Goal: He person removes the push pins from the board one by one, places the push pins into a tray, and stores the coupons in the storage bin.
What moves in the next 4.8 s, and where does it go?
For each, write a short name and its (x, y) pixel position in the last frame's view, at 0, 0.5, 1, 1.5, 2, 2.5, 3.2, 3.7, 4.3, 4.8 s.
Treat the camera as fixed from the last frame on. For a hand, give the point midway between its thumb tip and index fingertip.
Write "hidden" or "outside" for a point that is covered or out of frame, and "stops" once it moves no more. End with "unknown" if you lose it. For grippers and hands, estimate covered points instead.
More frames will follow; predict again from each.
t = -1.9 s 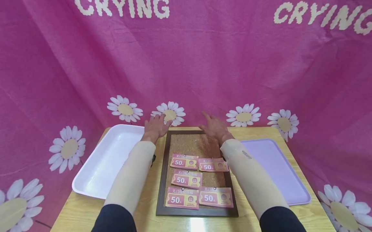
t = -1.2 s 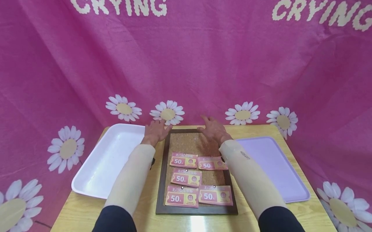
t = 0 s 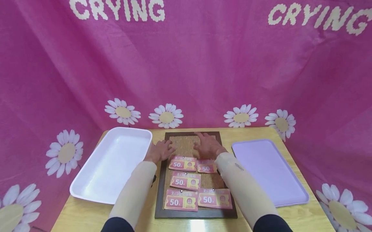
left hand: (177, 143) (179, 147) (179, 150) (179, 152) stops
right hand: (195, 138) (193, 141) (189, 146) (186, 150) (186, 152) stops

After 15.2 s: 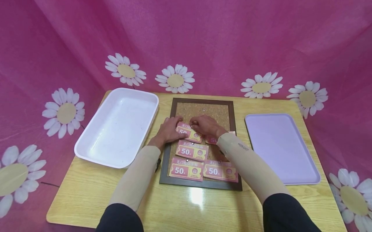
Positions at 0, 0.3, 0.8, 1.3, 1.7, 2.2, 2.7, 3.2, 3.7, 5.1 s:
pink and yellow coupon: (189, 133) (189, 132) (189, 133) (189, 133) (189, 132) (188, 131) (188, 130) (188, 129) (187, 130) (173, 112)
small metal push pin: (191, 125) (191, 125) (191, 125) (190, 126) (192, 124) (196, 122) (201, 121) (211, 120) (222, 117) (244, 122)
left hand: (188, 125) (188, 125) (188, 125) (188, 125) (187, 124) (183, 121) (182, 121) (182, 121) (182, 122) (166, 107)
right hand: (193, 126) (193, 126) (193, 126) (192, 126) (194, 125) (196, 124) (202, 123) (213, 120) (223, 119) (244, 123)

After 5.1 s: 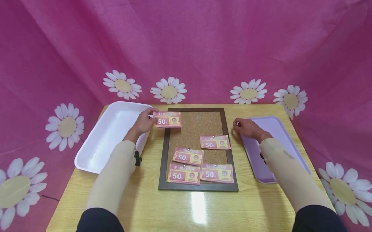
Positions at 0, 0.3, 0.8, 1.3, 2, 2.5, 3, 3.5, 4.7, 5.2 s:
pink and yellow coupon: (167, 120) (161, 117) (149, 117) (140, 118) (136, 120) (135, 124) (138, 127) (140, 126) stops
small metal push pin: (235, 125) (238, 125) (245, 127) (247, 131) (251, 132) (252, 132) (254, 133) (254, 134) (253, 134) hidden
left hand: (161, 115) (155, 113) (143, 113) (133, 116) (128, 122) (129, 124) (132, 128) (136, 128) (139, 132) (139, 127)
right hand: (234, 127) (238, 128) (244, 130) (247, 131) (250, 133) (251, 133) (252, 135) (252, 135) (251, 135) (247, 131)

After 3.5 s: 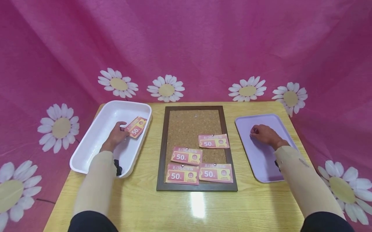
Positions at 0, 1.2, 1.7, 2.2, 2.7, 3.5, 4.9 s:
small metal push pin: (253, 132) (252, 133) hidden hidden hidden hidden (251, 140)
left hand: (133, 127) (136, 131) (136, 127) (141, 125) (147, 119) (155, 117) (185, 128)
right hand: (251, 133) (250, 133) (246, 130) (241, 127) (233, 126) unknown

